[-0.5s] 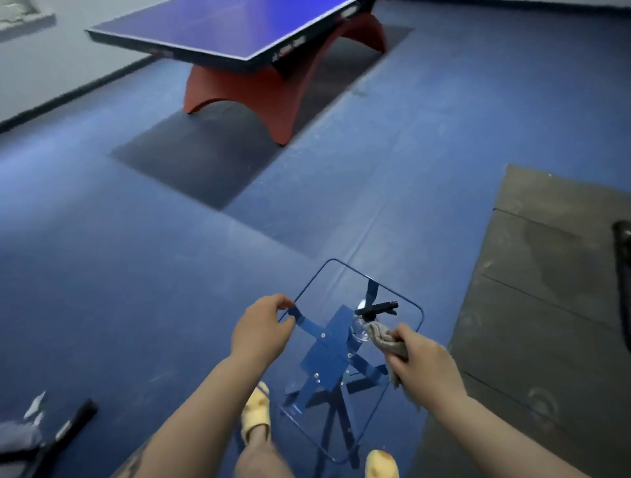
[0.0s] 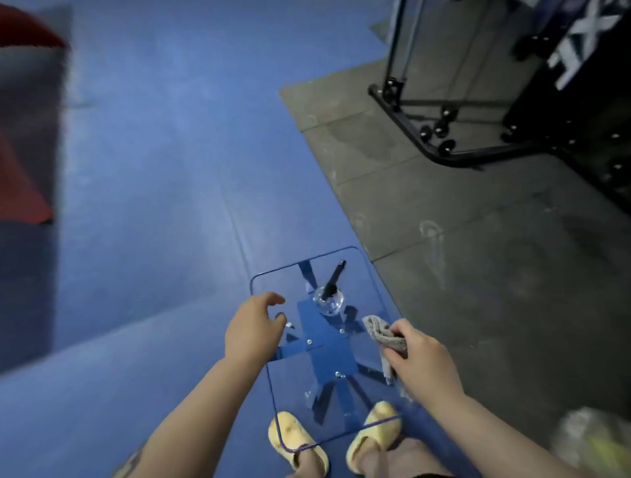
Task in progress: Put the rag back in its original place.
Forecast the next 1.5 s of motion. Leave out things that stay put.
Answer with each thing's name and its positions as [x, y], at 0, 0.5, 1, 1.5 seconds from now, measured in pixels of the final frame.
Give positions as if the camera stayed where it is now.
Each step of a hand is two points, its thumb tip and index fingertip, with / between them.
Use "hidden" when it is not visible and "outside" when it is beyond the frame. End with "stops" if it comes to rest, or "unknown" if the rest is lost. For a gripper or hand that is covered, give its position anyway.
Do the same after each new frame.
gray rag: [385, 340] [367, 382] [328, 366] [328, 355]
left hand: [277, 310]/[281, 296] [298, 324]/[304, 315] [291, 312]/[301, 309] [298, 323]/[308, 323]
right hand: [385, 347]/[392, 345] [365, 367]/[375, 372] [336, 357]/[341, 365] [335, 351]/[350, 362]

